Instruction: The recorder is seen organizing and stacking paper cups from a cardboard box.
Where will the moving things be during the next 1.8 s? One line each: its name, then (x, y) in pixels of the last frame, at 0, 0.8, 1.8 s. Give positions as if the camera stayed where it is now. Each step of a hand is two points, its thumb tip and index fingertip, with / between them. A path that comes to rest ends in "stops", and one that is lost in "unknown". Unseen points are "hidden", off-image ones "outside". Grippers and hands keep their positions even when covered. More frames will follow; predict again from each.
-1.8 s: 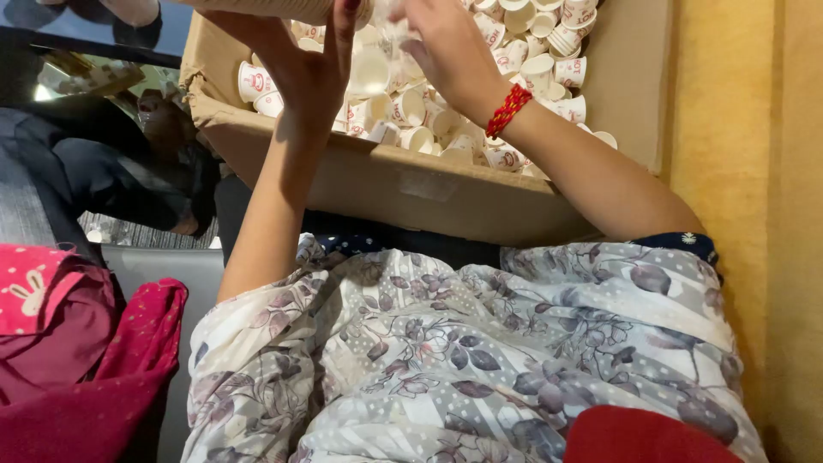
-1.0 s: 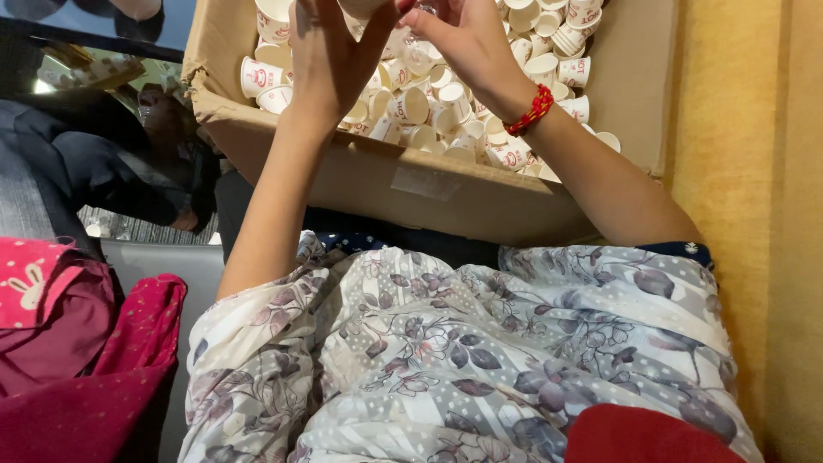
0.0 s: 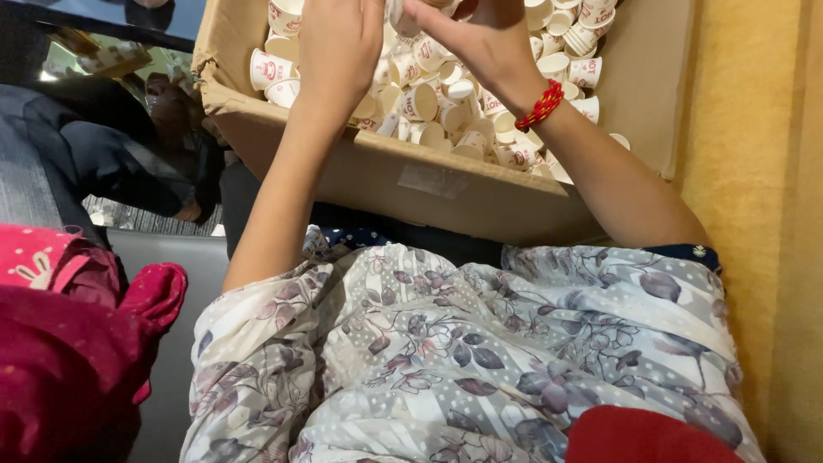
long stack of paper cups: (403, 15) (440, 9) (396, 70)
left hand: outside outside/(378, 7) (364, 42)/(371, 16)
right hand: (414, 15)/outside (412, 17)/outside (407, 61)/(399, 11)

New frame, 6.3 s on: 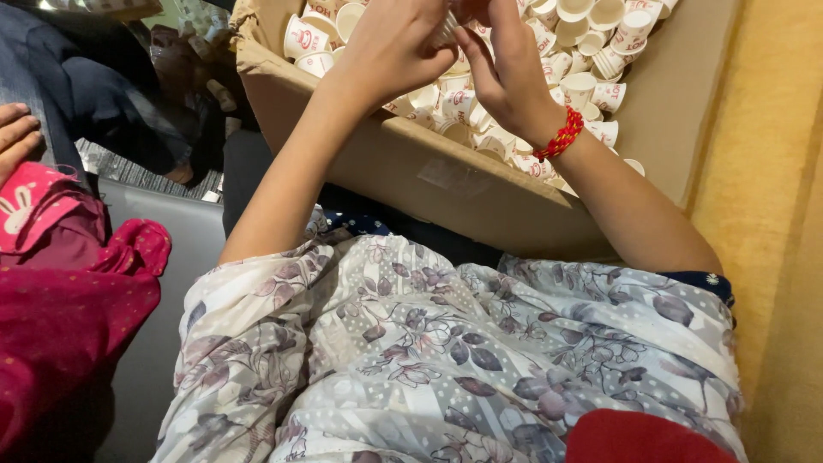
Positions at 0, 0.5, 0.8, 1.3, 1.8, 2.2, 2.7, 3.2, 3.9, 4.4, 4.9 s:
long stack of paper cups: (446, 26) (474, 16) outside outside outside outside outside outside outside outside hidden
right hand: (463, 34)/(463, 3) (521, 5)/outside (515, 11)/outside (473, 11)/outside (461, 49)/outside (438, 89)/(425, 49) (432, 188)/(402, 127) (433, 191)/(403, 128) (582, 91)/(605, 75) (577, 68)/(591, 66) (508, 88)/(493, 77)

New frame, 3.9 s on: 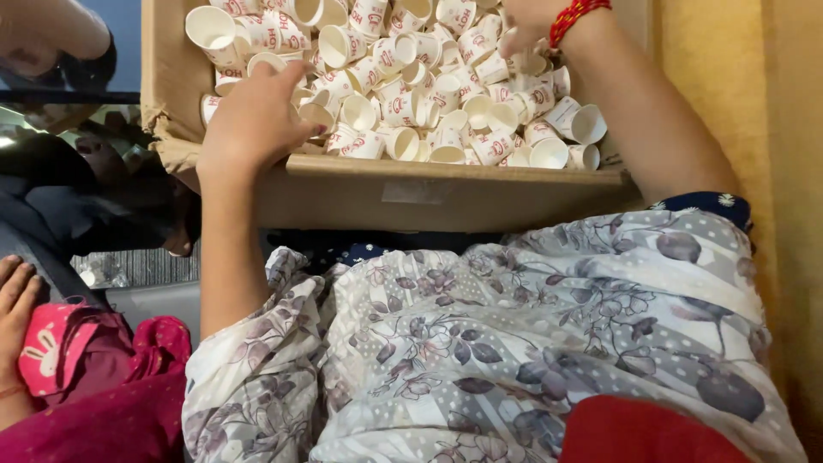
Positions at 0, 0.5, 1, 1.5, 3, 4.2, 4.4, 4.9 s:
short stack of paper cups: hidden hidden hidden hidden (318, 51) (339, 78) (343, 77) (321, 83)
white paper cup with red print: hidden hidden hidden hidden hidden (369, 54) (343, 40) hidden
left hand: (321, 125)/(305, 60) (319, 135)/(305, 86) (322, 144)/(332, 97) (335, 121)/(330, 102) (332, 75)/(302, 5) (342, 102)/(342, 28) (346, 95)/outside (327, 87)/(296, 12)
right hand: (503, 57)/(521, 32) (490, 37)/(508, 27) (417, 90)/(406, 80) (361, 116)/(346, 82) (357, 66)/(341, 19) (358, 67)/(355, 19) (358, 72)/(329, 6) (372, 149)/(363, 120)

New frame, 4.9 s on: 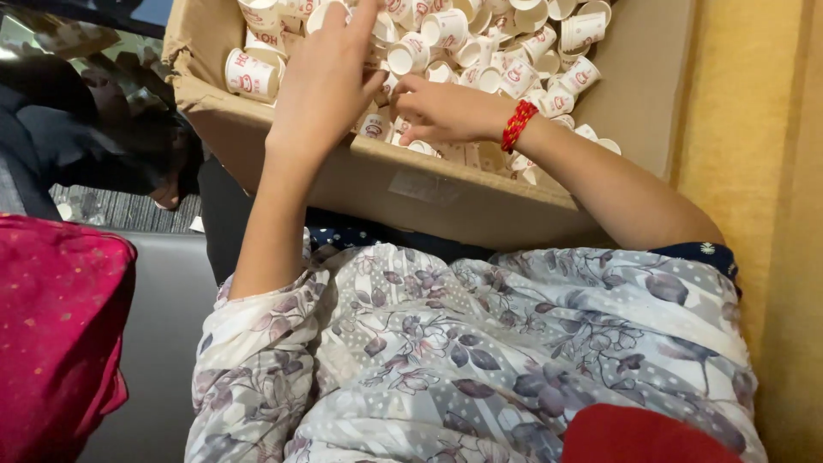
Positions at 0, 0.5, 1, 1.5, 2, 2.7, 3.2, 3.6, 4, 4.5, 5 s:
short stack of paper cups: (375, 67) (378, 67) (381, 69) (386, 63) (378, 68) (374, 67) (377, 76) (376, 81) (378, 81) (381, 77) (381, 85)
white paper cup with red print: hidden hidden hidden hidden hidden hidden hidden hidden (419, 46) (384, 59) hidden
left hand: (378, 73)/outside (370, 90)/(365, 30) (363, 96)/(366, 32) (394, 103)/(371, 29) (389, 84)/(374, 35) (389, 82)/(363, 47) (382, 95)/(366, 57) (377, 113)/(362, 65) (386, 116)/(363, 59) (393, 110)/(378, 41) (385, 116)/(368, 68)
right hand: (403, 143)/(400, 114) (427, 119)/(406, 56) (408, 63)/(417, 40) (398, 47)/(389, 7) (393, 67)/(390, 88) (428, 140)/(401, 125) (449, 144)/(428, 137) (431, 128)/(426, 126) (430, 17)/(427, 35) (396, 52)/(388, 56) (430, 130)/(431, 106)

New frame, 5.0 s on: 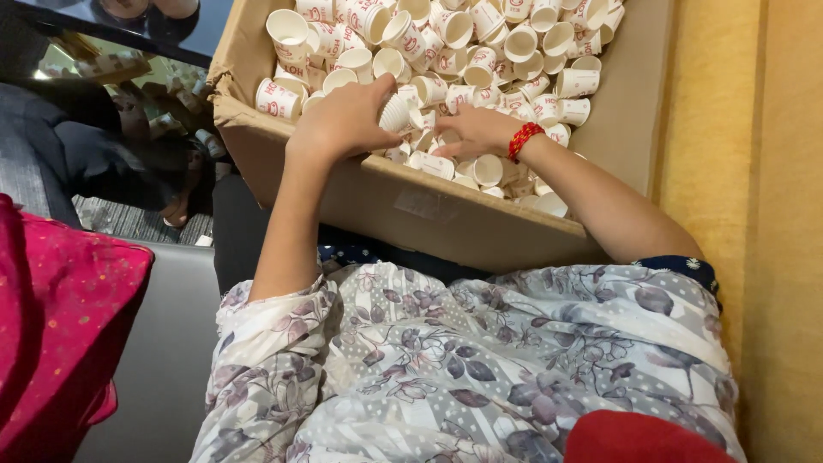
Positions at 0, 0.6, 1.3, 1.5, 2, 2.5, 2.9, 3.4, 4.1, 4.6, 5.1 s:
short stack of paper cups: (395, 111) (395, 109) (397, 104) (397, 104) (396, 95) (397, 92) (394, 93) (391, 97) (401, 106) (407, 113) (405, 111)
white paper cup with red print: hidden hidden (430, 85) (442, 51) (417, 69) (406, 73) (401, 77) hidden hidden hidden hidden
white paper cup with red print: hidden hidden hidden hidden hidden hidden hidden hidden (437, 76) (434, 109) (439, 103)
left hand: (398, 140)/(384, 94) (391, 138)/(382, 92) (390, 135)/(382, 89) (391, 135)/(379, 91) (399, 124)/(386, 67) (393, 129)/(392, 47) (391, 127)/(386, 50) (390, 120)/(379, 76) (395, 134)/(399, 72) (392, 143)/(423, 62) (393, 140)/(410, 69)
right hand: (437, 154)/(438, 131) (452, 150)/(453, 124) (423, 85)/(432, 88) (448, 33)/(452, 53) (432, 52)/(412, 66) (408, 85)/(399, 51) (411, 109)/(395, 52) (410, 133)/(409, 98) (430, 53)/(430, 42) (439, 46)/(407, 75) (440, 52)/(434, 55)

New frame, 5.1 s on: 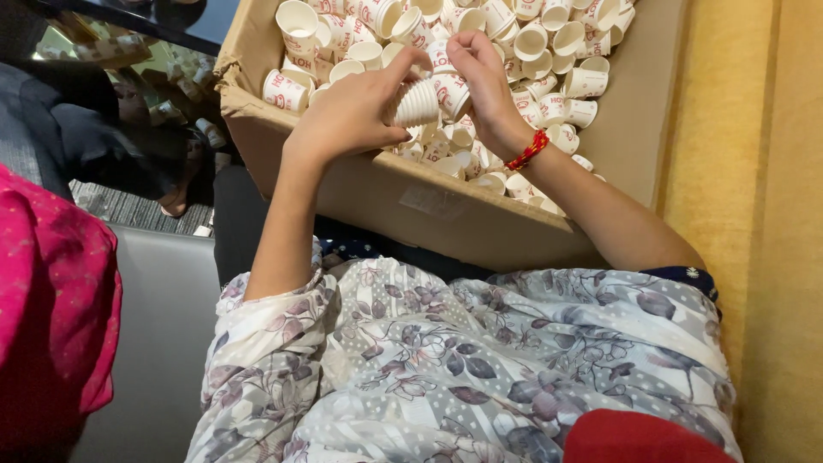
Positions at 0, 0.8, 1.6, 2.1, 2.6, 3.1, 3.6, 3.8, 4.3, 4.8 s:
short stack of paper cups: (417, 103) (410, 97) (415, 112) (412, 98) (412, 90) (414, 75) (413, 90) (420, 90) (421, 88) (414, 87)
white paper cup with red print: hidden hidden hidden (498, 90) (467, 55) (432, 44) hidden hidden hidden hidden
white paper cup with red print: hidden hidden hidden hidden hidden hidden (461, 66) (444, 78) hidden hidden
left hand: (403, 132)/(424, 60) (404, 125)/(403, 61) (402, 143)/(439, 64) (398, 125)/(420, 67) (402, 120)/(415, 57) (409, 119)/(409, 25) (403, 127)/(422, 44) (401, 136)/(421, 34) (401, 135)/(422, 35) (399, 135)/(418, 44)
right hand: (454, 44)/(447, 46) (433, 70)/(428, 26) (410, 121)/(401, 96) (492, 119)/(517, 102) (452, 58)/(458, 59) (445, 47)/(421, 66) (497, 6)/(470, 17) (463, 48)/(433, 11) (431, 153)/(432, 103) (453, 156)/(458, 109)

